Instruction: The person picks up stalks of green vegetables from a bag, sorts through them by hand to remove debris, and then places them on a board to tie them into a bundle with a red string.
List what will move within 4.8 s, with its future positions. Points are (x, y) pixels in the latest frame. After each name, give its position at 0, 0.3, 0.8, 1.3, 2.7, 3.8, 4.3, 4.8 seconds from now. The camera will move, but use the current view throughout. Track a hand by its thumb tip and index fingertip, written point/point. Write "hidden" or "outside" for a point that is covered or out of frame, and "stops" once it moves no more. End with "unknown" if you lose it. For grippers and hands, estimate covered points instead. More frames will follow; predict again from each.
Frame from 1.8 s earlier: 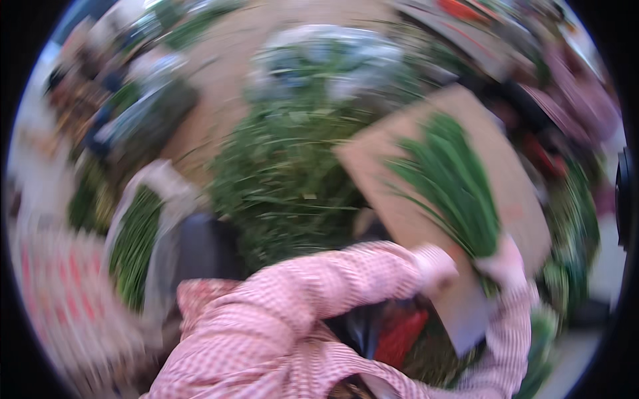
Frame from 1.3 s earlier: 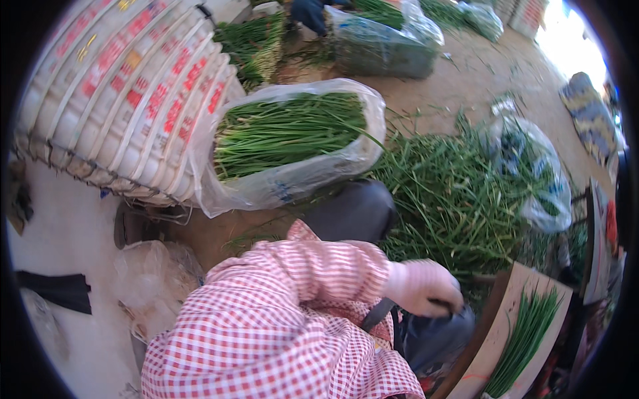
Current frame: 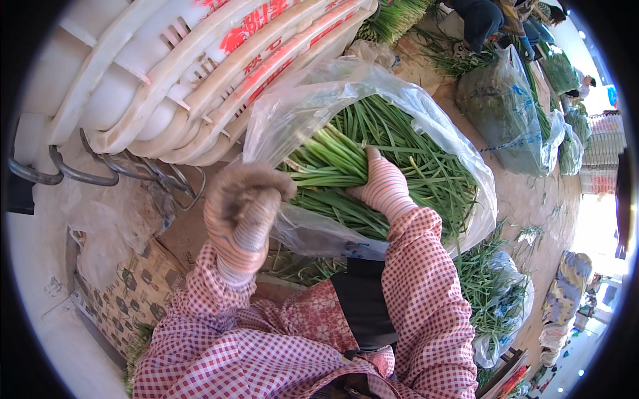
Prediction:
handful of green garlic chives: (349, 165) (389, 157) (369, 192) (371, 197) (468, 247) outside outside outside
left hand: (271, 199)/(261, 170) (346, 234)/(316, 183) (323, 180)/(324, 147) (349, 198)/(338, 157) (434, 221)/(418, 171) outside (449, 371)/(446, 370) outside
right hand: (350, 194)/(367, 157) (372, 184)/(392, 148) (365, 235)/(382, 169) (373, 169)/(377, 156) (420, 195)/(437, 176) outside outside outside

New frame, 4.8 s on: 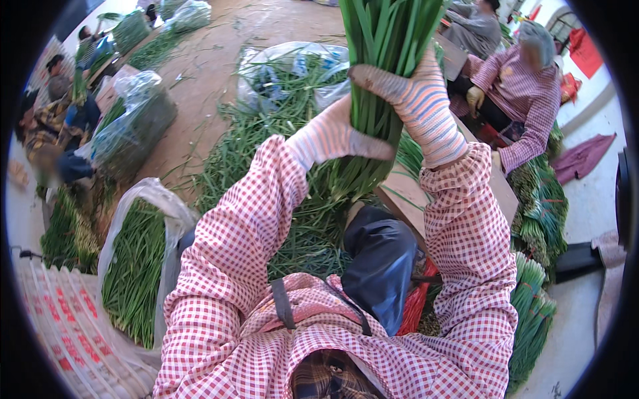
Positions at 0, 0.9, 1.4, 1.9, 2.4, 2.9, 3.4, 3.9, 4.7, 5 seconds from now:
handful of green garlic chives: (381, 85) (320, 100) (277, 237) (215, 251) (251, 295) (262, 288) (276, 291) (242, 294) stops
left hand: (390, 159)/(394, 105) (284, 178)/(287, 174) (242, 161)/(294, 165) (222, 291)/(240, 259) (257, 326)/(265, 294) (274, 324)/(266, 291) (283, 327)/(276, 289) (256, 326)/(255, 299) (249, 324)/(252, 298) (243, 321)/(255, 300)
right hand: (353, 74)/(377, 30) (308, 4)/outside (258, 216)/(244, 185) (303, 251)/(292, 220) (323, 167)/(307, 174) (282, 266)/(271, 246) (269, 253)/(257, 226) (287, 165)/(282, 168) (294, 282)/(288, 275) (317, 189)/(317, 191)

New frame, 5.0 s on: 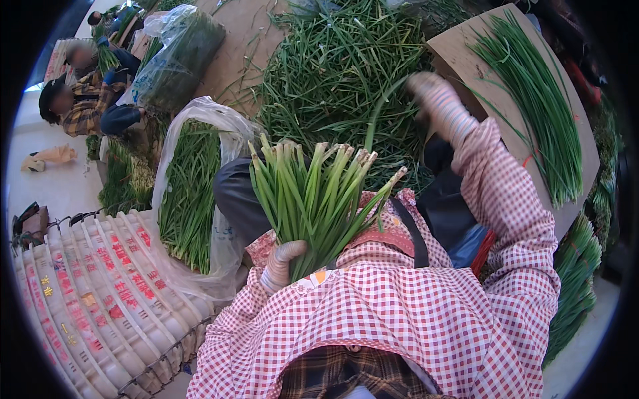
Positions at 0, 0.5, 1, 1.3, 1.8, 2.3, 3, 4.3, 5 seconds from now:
handful of green garlic chives: (310, 211) (307, 207) (304, 207) (310, 207) (312, 209) (293, 213) (291, 214) (282, 216) (292, 211)
left hand: (302, 245)/(319, 220) (304, 240)/(316, 217) (303, 236)/(312, 216) (312, 241)/(314, 215) (314, 245)/(315, 216) (293, 244)/(302, 219) (292, 250)/(302, 215) (283, 251)/(297, 218) (296, 247)/(307, 223)
right hand: (395, 88)/(395, 92) (328, 163)/(328, 164) (346, 157)/(343, 146) (337, 183)/(327, 179) (349, 118)/(353, 116) (383, 101)/(384, 97) (330, 179)/(324, 173) (335, 203)/(327, 199) (299, 170)/(297, 142)

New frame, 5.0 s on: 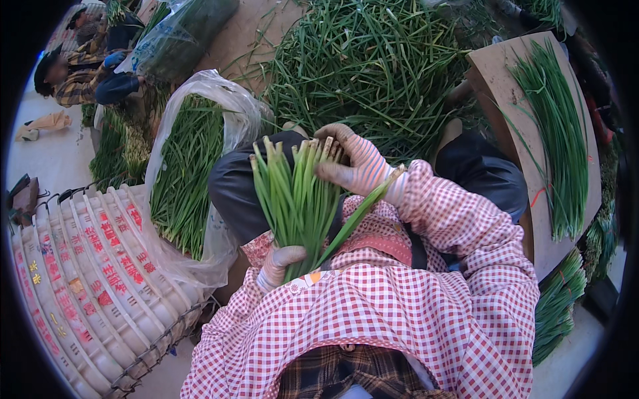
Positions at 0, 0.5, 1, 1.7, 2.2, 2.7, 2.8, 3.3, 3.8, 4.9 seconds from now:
handful of green garlic chives: (302, 209) (295, 212) (312, 202) (332, 212) (332, 213) (363, 213) (374, 208) (410, 97) (354, 88) (531, 74)
left hand: (304, 250)/(316, 223) (302, 255)/(315, 220) (327, 254)/(323, 211) (325, 154)/(330, 135) (332, 149)/(332, 133) (353, 174)/(365, 145) (351, 177)/(368, 137) (371, 180)/(443, 175) (361, 167)/(393, 133) (531, 74)/(533, 79)
right hand: (318, 169)/(318, 136) (396, 99)/(399, 89) (350, 187)/(325, 101) (358, 167)/(347, 125) (364, 139)/(360, 128) (362, 155)/(369, 134) (392, 136)/(402, 122) (403, 41)/(409, 10) (362, 270)/(342, 248) (558, 61)/(527, 47)

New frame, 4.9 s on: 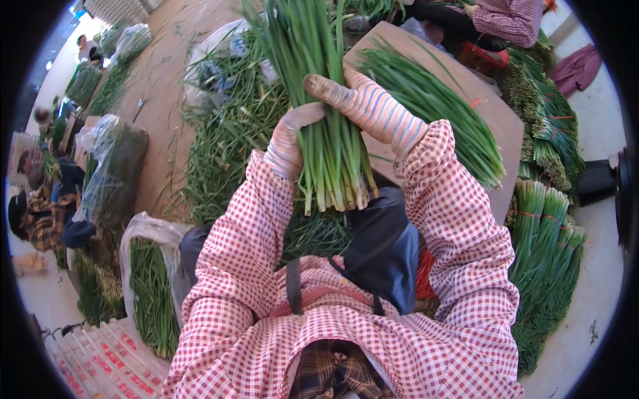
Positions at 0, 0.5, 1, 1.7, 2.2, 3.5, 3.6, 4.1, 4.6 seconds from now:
handful of green garlic chives: (319, 105) (225, 183) (212, 167) (231, 173) (213, 172) (219, 168) (216, 165) (209, 171) (221, 167)
left hand: (316, 108)/(338, 101) (222, 179)/(232, 154) (229, 174)/(235, 159) (280, 216)/(278, 190) (267, 237)/(267, 212) (273, 236)/(262, 212) (274, 234)/(263, 211) (251, 230)/(251, 205) (268, 237)/(263, 216)
right hand: (309, 82)/(316, 80) (246, 143)/(260, 135) (278, 226)/(284, 163) (271, 190)/(269, 179) (250, 233)/(253, 186) (268, 220)/(269, 209) (268, 220)/(270, 209) (315, 285)/(311, 286) (242, 214)/(252, 184)

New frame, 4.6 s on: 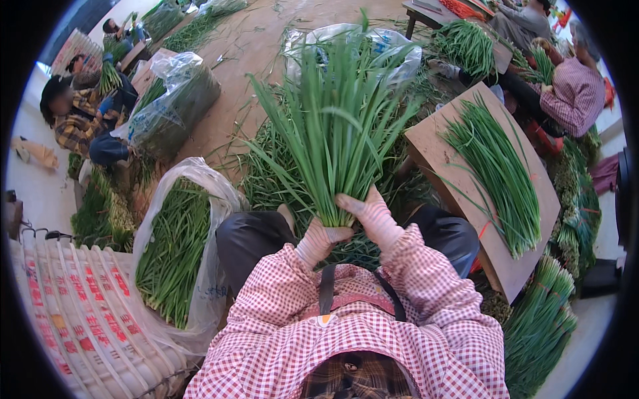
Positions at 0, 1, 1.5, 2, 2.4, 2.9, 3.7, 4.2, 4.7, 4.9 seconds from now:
handful of green garlic chives: (329, 148) (333, 154) (328, 154) (311, 144) (289, 145) (299, 159) (300, 151) (307, 167) (288, 152) (319, 150)
yellowed chive leaf: hidden (342, 145) (346, 143) (315, 195) hidden hidden hidden hidden hidden hidden
long green chive leaf: hidden hidden hidden hidden (369, 191) (382, 213) (406, 318) hidden hidden hidden
left hand: (350, 229)/(350, 208) (357, 230)/(357, 208) (355, 228)/(355, 210) (324, 212)/(327, 205) (278, 216)/(299, 186) (301, 234)/(319, 205) (290, 224)/(308, 195) (269, 260)/(302, 235) (281, 224)/(306, 201) (334, 203)/(341, 194)
right hand: (337, 198)/(348, 175) (350, 182)/(351, 170) (346, 178)/(350, 170) (316, 235)/(315, 231) (376, 223)/(376, 218) (342, 227)/(347, 220) (297, 292)/(288, 283) (362, 160)/(362, 133) (381, 174)/(388, 151) (360, 219)/(352, 207)

